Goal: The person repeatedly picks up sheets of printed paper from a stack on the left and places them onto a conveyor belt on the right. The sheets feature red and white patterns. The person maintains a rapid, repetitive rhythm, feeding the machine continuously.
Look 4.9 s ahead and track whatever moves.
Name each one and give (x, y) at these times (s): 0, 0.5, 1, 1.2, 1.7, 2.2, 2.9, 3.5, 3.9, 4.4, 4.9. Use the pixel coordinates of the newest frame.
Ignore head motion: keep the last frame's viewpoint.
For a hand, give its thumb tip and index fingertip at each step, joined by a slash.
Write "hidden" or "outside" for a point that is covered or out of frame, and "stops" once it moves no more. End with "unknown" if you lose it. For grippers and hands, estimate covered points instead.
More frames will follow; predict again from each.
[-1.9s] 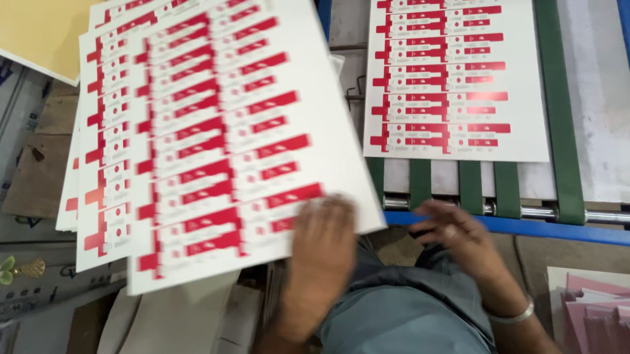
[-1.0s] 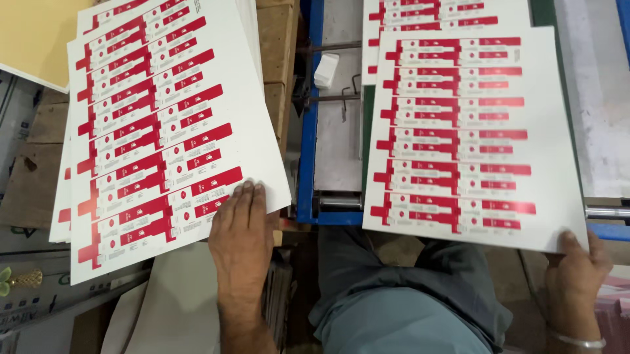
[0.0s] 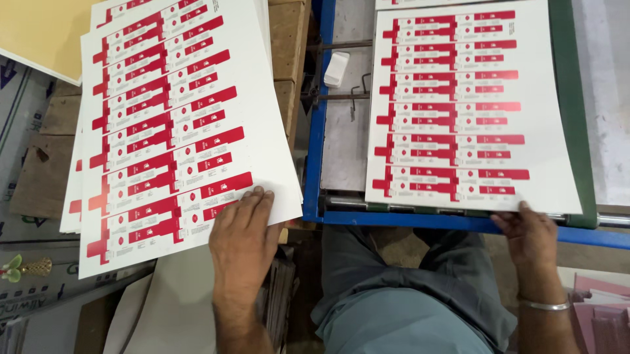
red and white printed sheet: (467, 106) (452, 8) (452, 8) (452, 8) (452, 8) (452, 8) hidden hidden hidden hidden hidden
red and white printed sheet: (182, 128) (243, 150) (347, 135) (449, 120) (470, 160) (467, 116) (469, 47) (469, 47) (469, 47) (469, 47) hidden
red and white printed sheet: hidden (176, 129) (176, 129) (176, 129) (176, 129) (186, 130) (177, 134) (333, 145) (482, 134) (475, 163) (466, 116)
left hand: (278, 220)/(268, 193) (345, 240)/(341, 214) (364, 261)/(352, 224) (295, 212)/(271, 180) (276, 213)/(263, 189) (272, 216)/(268, 191) (239, 207)/(240, 187) (396, 288)/(386, 243) (279, 211)/(263, 178) (273, 216)/(267, 190) (277, 220)/(270, 192)
right hand: (525, 203)/(515, 196) (439, 238)/(423, 213) (474, 210)/(472, 197) (533, 213)/(541, 198) (558, 266)/(559, 261) (552, 208)/(566, 200) (479, 215)/(467, 204) (469, 203)/(470, 194) (574, 228)/(584, 215) (571, 267)/(581, 256) (558, 198)/(567, 185)

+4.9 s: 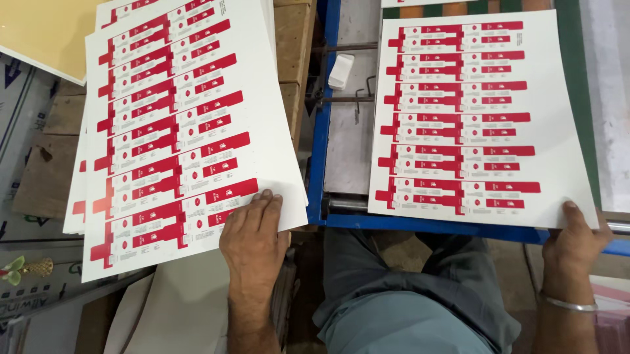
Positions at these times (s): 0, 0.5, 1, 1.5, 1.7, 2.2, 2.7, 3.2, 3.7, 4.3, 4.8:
red and white printed sheet: (474, 120) (472, 101) (477, 23) outside outside hidden hidden hidden hidden hidden hidden
red and white printed sheet: (187, 136) (187, 136) (194, 104) (194, 106) (280, 114) (471, 90) (486, 75) (500, 17) stops
red and white printed sheet: hidden hidden hidden hidden (127, 142) (127, 142) (205, 128) (187, 131) (389, 105) (483, 134) (492, 88)
left hand: (283, 222)/(276, 195) (282, 220)/(275, 196) (282, 230)/(276, 201) (246, 223)/(243, 196) (365, 231)/(359, 201) (299, 210)/(285, 182) (293, 211)/(289, 198) (242, 216)/(239, 189) (352, 224)/(332, 189) (286, 201)/(284, 183) (291, 215)/(290, 189)
right hand: (566, 204)/(576, 190) (535, 178)/(550, 174) (526, 83)/(535, 75) (491, 146)/(479, 142) (420, 246)/(397, 211) (555, 178)/(572, 174) (556, 148)/(572, 150) (468, 171)/(457, 165) (494, 180)/(496, 167) (551, 242)/(557, 230) (528, 187)/(534, 180)

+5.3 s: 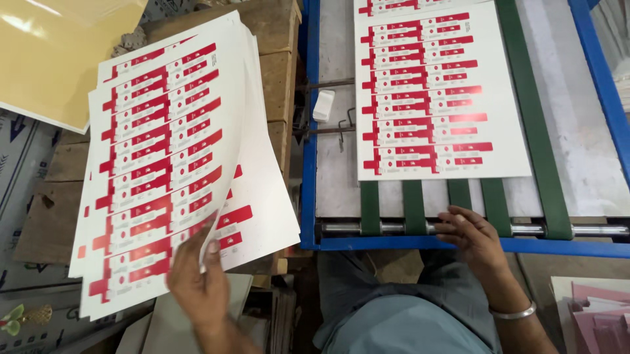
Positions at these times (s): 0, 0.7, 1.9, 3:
red and white printed sheet: (165, 177) (394, 142) (438, 122) (443, 65)
red and white printed sheet: (258, 206) (258, 206) (184, 164) (339, 155)
left hand: (215, 243)/(209, 219) (312, 322)/(297, 303) (274, 243)/(269, 221) (305, 248)/(283, 220)
right hand: (460, 216)/(449, 207) (514, 196)/(519, 185) (512, 188)/(518, 182) (471, 196)/(469, 183)

